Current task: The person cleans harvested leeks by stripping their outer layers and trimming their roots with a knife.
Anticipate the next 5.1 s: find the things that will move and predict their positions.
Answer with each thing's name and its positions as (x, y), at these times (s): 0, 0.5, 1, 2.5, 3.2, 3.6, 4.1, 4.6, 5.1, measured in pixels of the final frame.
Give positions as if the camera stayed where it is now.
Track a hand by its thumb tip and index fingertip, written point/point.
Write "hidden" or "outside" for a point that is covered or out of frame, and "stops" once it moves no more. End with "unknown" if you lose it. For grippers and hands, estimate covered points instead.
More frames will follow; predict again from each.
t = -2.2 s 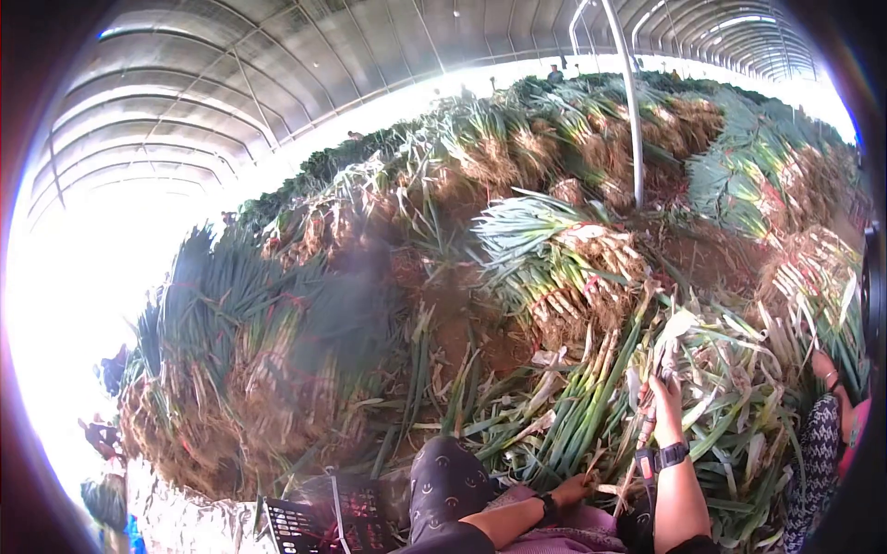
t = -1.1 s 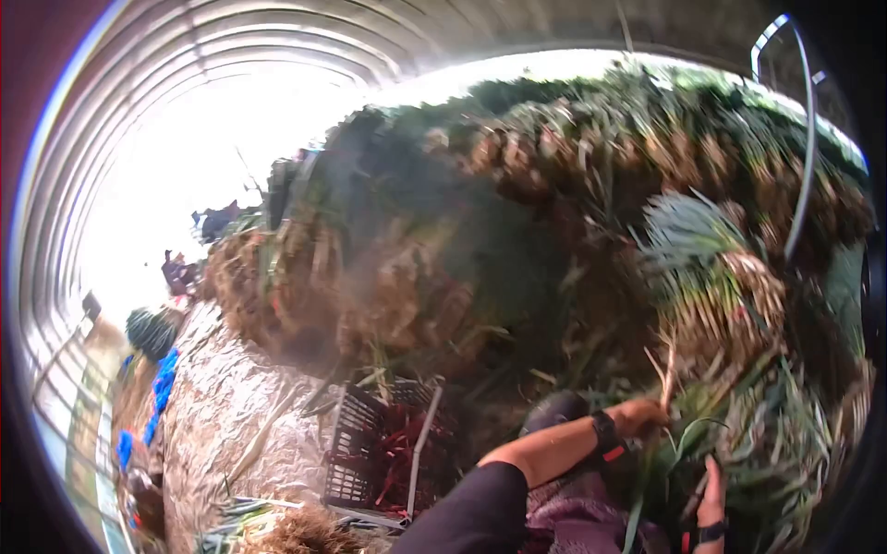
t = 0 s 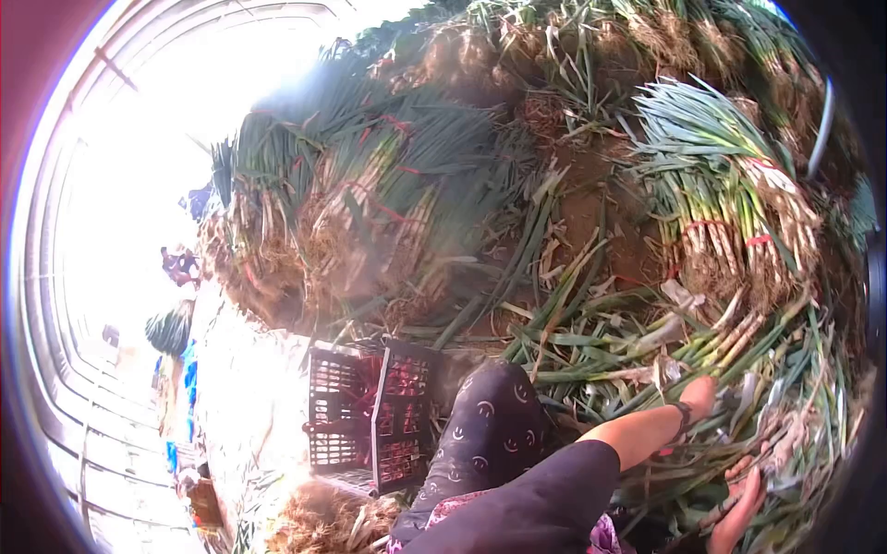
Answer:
long pointed knife-like peeling tool: (766, 457) (774, 428) (771, 441) (658, 531) (649, 509) (653, 510) (657, 502) (693, 462) (695, 468)
leek with green leaves: hidden hidden (716, 363) (682, 414) (691, 427) (694, 434) stops
left hand: (706, 395)/(710, 387) (722, 380)/(722, 364) (722, 392)/(722, 375) (675, 444)/(681, 428) (669, 443)/(671, 434) (674, 464)/(671, 456) (672, 461)/(673, 446) (668, 461)/(671, 447) (664, 471)/(668, 453)
right hand: (757, 465)/(755, 447) (751, 459)/(753, 444) (752, 464)/(754, 449) outside/(640, 540) (623, 533)/(643, 525) (625, 534)/(644, 528) (634, 522)/(648, 518) (674, 476)/(676, 483) (670, 485)/(666, 492)

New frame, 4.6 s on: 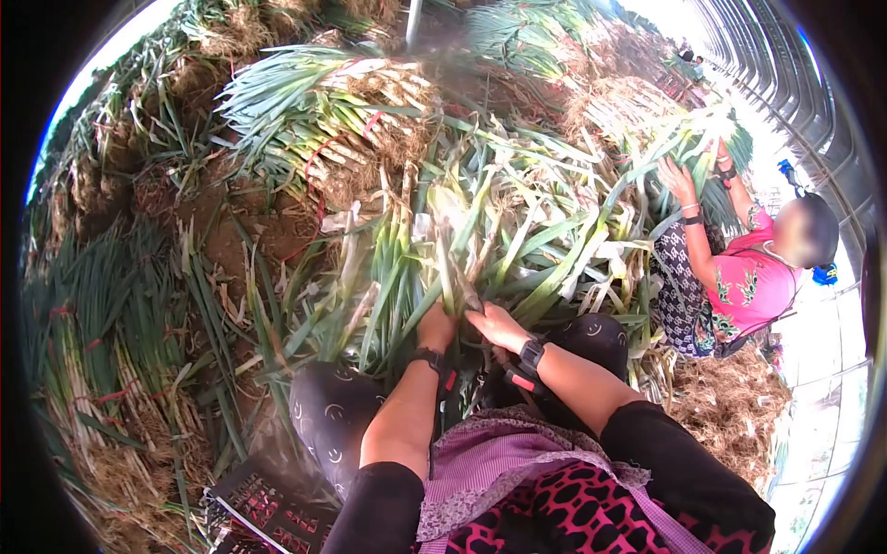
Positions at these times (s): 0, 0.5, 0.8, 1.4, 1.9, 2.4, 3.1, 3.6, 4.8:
long pointed knife-like peeling tool: (468, 294) (473, 294) (508, 226) (512, 197) (481, 196) (482, 184) (509, 269) (527, 333) (488, 289)
leek with green leaves: (448, 284) (447, 282) (412, 240) (473, 264) hidden hidden hidden hidden hidden
leek with green leaves: hidden hidden hidden hidden (344, 257) (347, 241) (404, 147) (462, 269) (453, 270)
left hand: (456, 316)/(446, 308) (461, 323)/(448, 312) (434, 266)/(420, 260) (473, 276)/(467, 273) (377, 236)/(373, 238) (387, 231)/(386, 229) (407, 131)/(419, 137) (459, 284)/(462, 276) (473, 310)/(463, 295)
right hand: (468, 315)/(479, 317) (473, 322)/(479, 329) (505, 260)/(500, 275) (512, 222)/(503, 229) (488, 213)/(480, 221) (487, 209)/(480, 219) (524, 225)/(515, 230) (535, 371)/(526, 354) (490, 314)/(500, 332)

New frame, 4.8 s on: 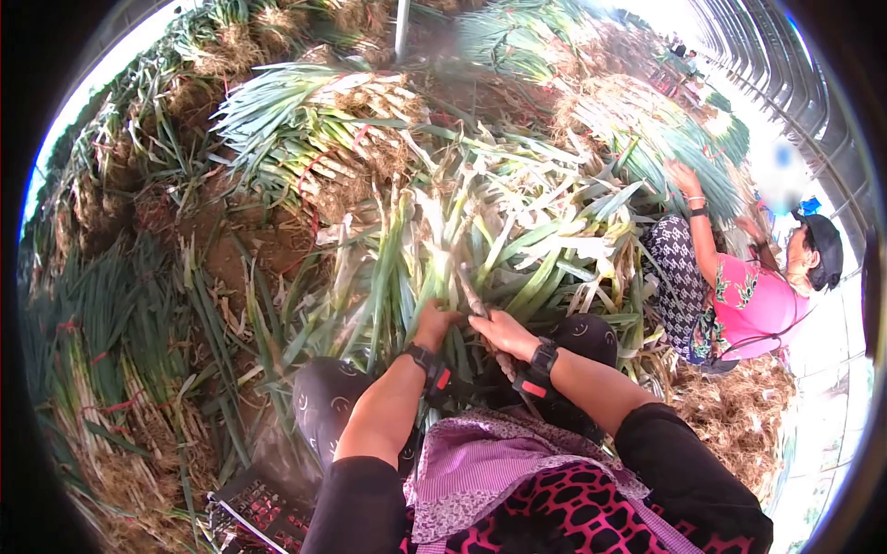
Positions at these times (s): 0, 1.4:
long pointed knife-like peeling tool: (471, 294) (468, 203)
leek with green leaves: (439, 277) (388, 247)
left hand: (460, 316)/(451, 301) (387, 270)/(386, 265)
right hand: (473, 318)/(484, 335) (465, 227)/(461, 233)

